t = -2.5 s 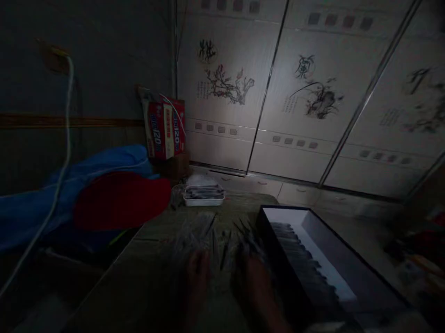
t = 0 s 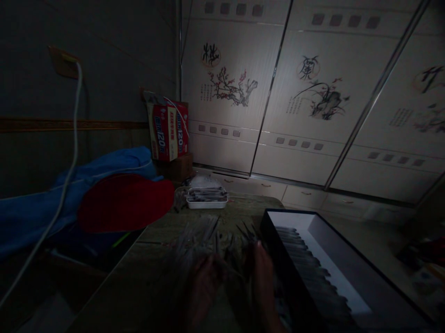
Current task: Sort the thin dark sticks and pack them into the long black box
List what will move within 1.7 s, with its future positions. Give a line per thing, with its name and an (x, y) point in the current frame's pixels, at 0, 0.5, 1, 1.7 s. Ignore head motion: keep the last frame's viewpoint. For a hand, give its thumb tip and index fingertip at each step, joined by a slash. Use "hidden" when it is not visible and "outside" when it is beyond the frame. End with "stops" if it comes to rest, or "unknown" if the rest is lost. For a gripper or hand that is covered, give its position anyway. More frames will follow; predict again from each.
left hand: (217, 258)/(216, 259) (203, 254)/(204, 253) (207, 253)/(208, 253) (214, 255)/(215, 258)
right hand: (248, 252)/(243, 250) (224, 238)/(219, 239) (229, 250)/(227, 253) (237, 277)/(234, 271)

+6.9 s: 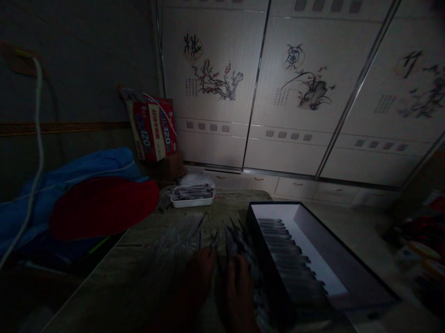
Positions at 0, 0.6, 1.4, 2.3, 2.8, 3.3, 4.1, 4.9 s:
thin dark stick: hidden (218, 263) (207, 273) (203, 274) (204, 275) (260, 246) (302, 286) hidden
clear plastic sleeve: hidden hidden (200, 265) (200, 268) (202, 269) (255, 238) (302, 286) hidden
left hand: (210, 263)/(218, 258) (191, 253)/(193, 247) (184, 247)/(186, 248) (192, 254)/(197, 260) (193, 253)/(197, 259) (193, 258)/(197, 257) (191, 256)/(196, 256) (185, 255)/(187, 248)
right hand: (232, 267)/(231, 258) (219, 282)/(218, 268) (211, 280)/(206, 283) (209, 285)/(202, 293) (207, 276)/(208, 297) (268, 254)/(259, 249) (332, 307)/(324, 314) (231, 269)/(225, 272)

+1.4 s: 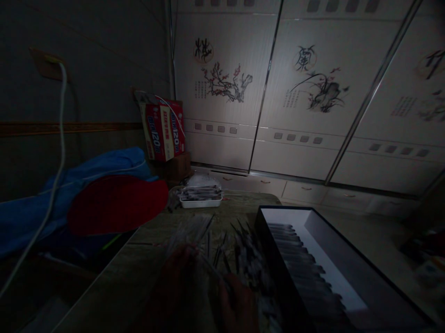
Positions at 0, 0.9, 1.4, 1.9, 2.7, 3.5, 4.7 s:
thin dark stick: (218, 276) (214, 277) (214, 278) (275, 252) (317, 297) hidden hidden
clear plastic sleeve: (210, 267) (210, 271) (212, 272) (269, 242) (317, 297) hidden hidden
left hand: (195, 247)/(197, 249) (203, 255)/(207, 262) (204, 255)/(208, 261) (204, 260)/(207, 259) (201, 258)/(206, 258) (196, 256)/(197, 249) (204, 274)/(202, 252)
right hand: (222, 283)/(216, 287) (220, 289)/(212, 296) (219, 279)/(218, 301) (284, 261)/(274, 255) (352, 323)/(342, 329) (241, 274)/(235, 276) (234, 265)/(235, 270)

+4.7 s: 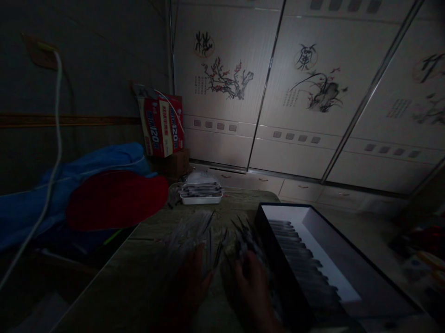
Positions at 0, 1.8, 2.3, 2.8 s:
thin dark stick: (230, 262) (217, 269) (236, 272) hidden
right hand: (236, 260)/(237, 264) (223, 282)/(218, 282) (247, 269)/(240, 262) (239, 264)/(236, 265)

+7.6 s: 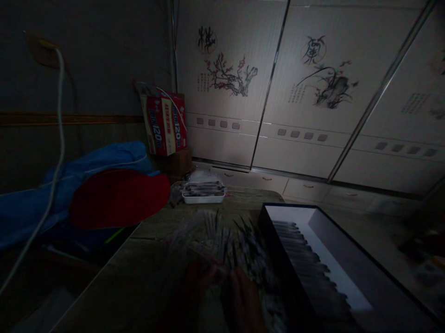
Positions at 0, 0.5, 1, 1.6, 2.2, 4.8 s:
clear plastic sleeve: (207, 258) (207, 258) (208, 259) (208, 260) (260, 241) (211, 267)
right hand: (229, 287)/(229, 273) (231, 284)/(225, 277) (231, 276)/(223, 281) (231, 280)/(221, 287) (254, 272)/(251, 262) (224, 282)/(220, 304)

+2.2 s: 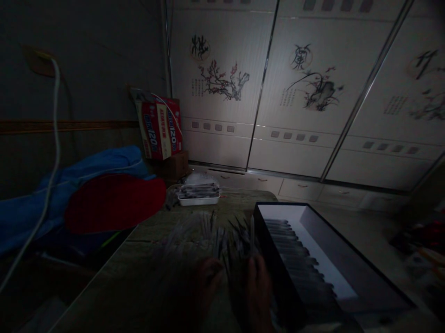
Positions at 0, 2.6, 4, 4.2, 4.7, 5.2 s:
thin dark stick: hidden (211, 274) (214, 275) (216, 270) (214, 270) (244, 243)
clear plastic sleeve: (252, 239) (205, 265) (208, 268) (208, 263) (209, 264) (240, 233)
left hand: (222, 271)/(225, 268) (200, 249)/(203, 258) (195, 247)/(201, 252) (195, 246)/(199, 248) (200, 254)/(202, 255) (202, 251)/(206, 253)
right hand: (247, 268)/(245, 259) (218, 278)/(214, 299) unknown

